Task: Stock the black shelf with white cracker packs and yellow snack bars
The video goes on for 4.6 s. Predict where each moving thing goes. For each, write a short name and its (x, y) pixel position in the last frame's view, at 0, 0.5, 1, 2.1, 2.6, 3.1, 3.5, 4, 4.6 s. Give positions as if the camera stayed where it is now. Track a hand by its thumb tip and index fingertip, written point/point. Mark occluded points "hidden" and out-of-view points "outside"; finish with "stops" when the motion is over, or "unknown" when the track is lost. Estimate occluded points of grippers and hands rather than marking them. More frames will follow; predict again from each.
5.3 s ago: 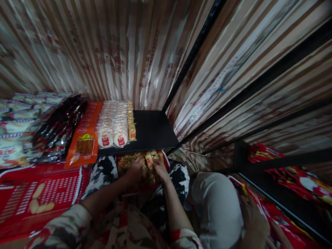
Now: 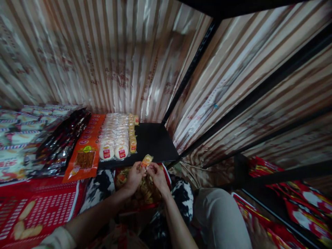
yellow snack bar: (146, 162) (152, 147) (148, 128) (142, 118) stops
left hand: (144, 167)/(144, 163) (150, 158)/(147, 149) (151, 135)/(147, 134) (144, 121)/(143, 123) unknown
right hand: (147, 167)/(147, 166) (154, 150)/(152, 149) (150, 132)/(149, 130) (144, 123)/(144, 123) (144, 125)/(144, 123) unknown

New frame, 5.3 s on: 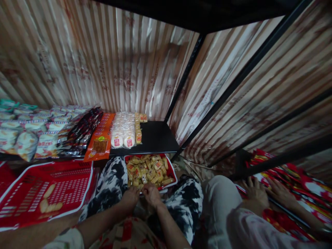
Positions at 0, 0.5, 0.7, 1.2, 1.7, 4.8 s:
left hand: (135, 198)/(139, 195) (135, 197)/(137, 195) (135, 199)/(137, 193) (134, 199)/(136, 193) (134, 195)/(136, 195) (135, 172)/(133, 167)
right hand: (144, 190)/(142, 192) (143, 196)/(140, 192) (142, 196)/(139, 192) (141, 196)/(139, 192) (142, 194)/(141, 193) (162, 164)/(162, 165)

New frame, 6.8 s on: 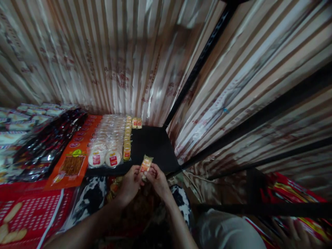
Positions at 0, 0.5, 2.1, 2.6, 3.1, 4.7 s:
yellow snack bar: (146, 165) (148, 138) hidden (134, 123) (134, 124) (132, 126)
left hand: (142, 172)/(142, 169) (148, 150)/(146, 142) unknown
right hand: (145, 172)/(146, 166) (148, 143)/(147, 139) unknown

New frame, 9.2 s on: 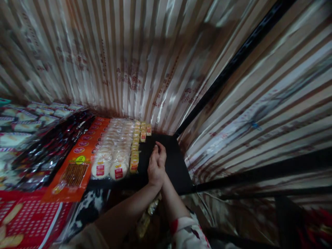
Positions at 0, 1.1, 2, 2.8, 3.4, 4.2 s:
yellow snack bar: hidden hidden (127, 197) (136, 203) (151, 183) (145, 142)
right hand: (156, 148)/(157, 144) (131, 199)/(128, 192) (135, 201)/(133, 195) (143, 200)/(145, 192) (152, 188)/(154, 180) (148, 146)/(147, 142)

